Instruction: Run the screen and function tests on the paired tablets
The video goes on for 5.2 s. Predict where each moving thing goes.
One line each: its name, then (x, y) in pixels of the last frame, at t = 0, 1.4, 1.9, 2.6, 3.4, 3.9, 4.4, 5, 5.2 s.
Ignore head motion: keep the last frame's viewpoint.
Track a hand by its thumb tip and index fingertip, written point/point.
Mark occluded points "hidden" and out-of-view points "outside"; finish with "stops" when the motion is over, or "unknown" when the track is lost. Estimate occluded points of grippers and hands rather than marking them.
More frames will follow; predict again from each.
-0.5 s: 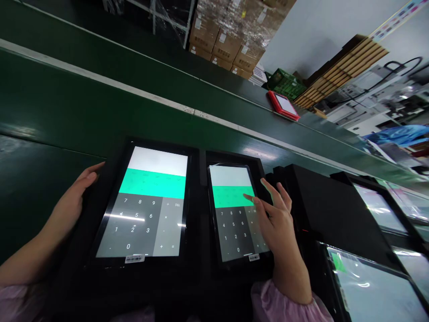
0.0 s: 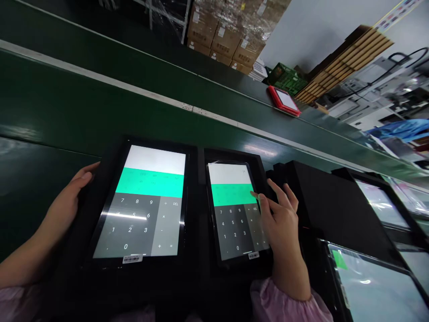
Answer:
left hand: (97, 172)/(105, 168) (97, 172)/(104, 166) (95, 172)/(103, 172) (95, 173)/(103, 167) (94, 172)/(102, 170) (95, 173)/(104, 173) (98, 170)/(104, 166) (104, 178)/(112, 168) (107, 180)/(114, 170)
right hand: (260, 196)/(248, 194) (276, 203)/(260, 210) (254, 208)/(238, 214) (252, 206)/(237, 203) (257, 196)/(245, 195) (266, 194)/(251, 191) (268, 192)/(252, 189) (177, 200)/(170, 194) (175, 201)/(167, 193)

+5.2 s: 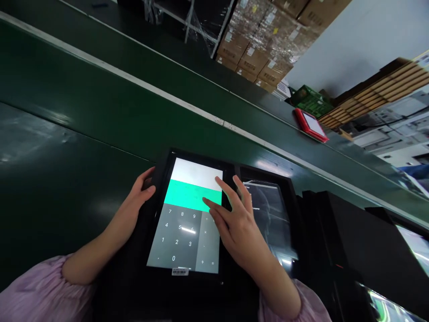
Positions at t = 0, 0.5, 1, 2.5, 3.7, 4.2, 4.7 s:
left hand: (157, 179)/(155, 169) (170, 196)/(155, 168) (173, 200)/(154, 167) (161, 179)/(155, 162) (170, 172)/(162, 159) (169, 182)/(162, 162) (176, 179)/(164, 161)
right hand: (215, 211)/(205, 201) (223, 209)/(212, 206) (215, 219)/(201, 208) (269, 212)/(255, 202) (283, 212)/(261, 209) (281, 215)/(261, 216) (272, 211)/(260, 198)

